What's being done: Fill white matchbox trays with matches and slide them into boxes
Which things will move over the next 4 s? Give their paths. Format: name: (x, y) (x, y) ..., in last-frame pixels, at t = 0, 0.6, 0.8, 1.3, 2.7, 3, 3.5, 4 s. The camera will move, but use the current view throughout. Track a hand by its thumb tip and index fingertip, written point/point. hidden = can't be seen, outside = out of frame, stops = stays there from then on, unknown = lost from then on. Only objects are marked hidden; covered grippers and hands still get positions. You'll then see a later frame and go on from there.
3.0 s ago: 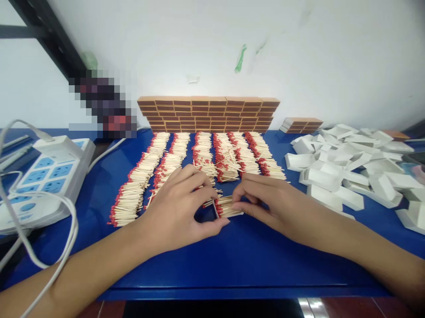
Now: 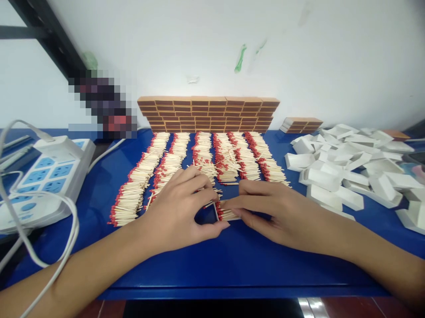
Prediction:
white matchbox tray with matches: (229, 210) (229, 210) (229, 210) (230, 211) (225, 206) (218, 191) (209, 171) (213, 173)
orange matchbox sleeve: (269, 101) (269, 101) (269, 101) (269, 101) (269, 92) (287, 81) (237, 155) (237, 156)
left hand: (229, 219)/(217, 205) (228, 219)/(218, 204) (228, 219)/(217, 205) (227, 222)/(218, 205) (219, 215)/(215, 203) (217, 199)/(209, 186) (207, 180)/(199, 172) (210, 182)/(204, 168)
right hand: (239, 210)/(228, 217) (244, 210)/(228, 217) (243, 211)/(231, 220) (245, 195)/(229, 197) (266, 91)/(281, 106) (285, 78)/(294, 94) (242, 147)/(252, 166) (241, 147)/(243, 164)

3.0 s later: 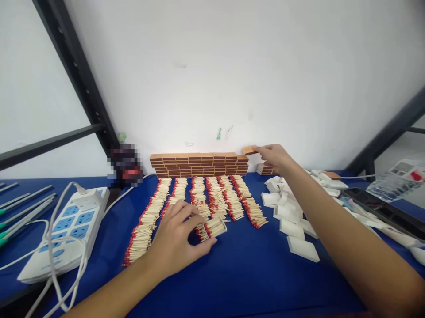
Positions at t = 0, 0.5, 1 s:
white matchbox tray with matches: (214, 229) (207, 213) (209, 214)
orange matchbox sleeve: (250, 150) (221, 204) (222, 204)
left hand: (213, 235)/(207, 225) (205, 220)/(199, 214) (208, 222)/(203, 211)
right hand: (250, 146)/(258, 155) (225, 197)/(235, 208) (225, 197)/(230, 207)

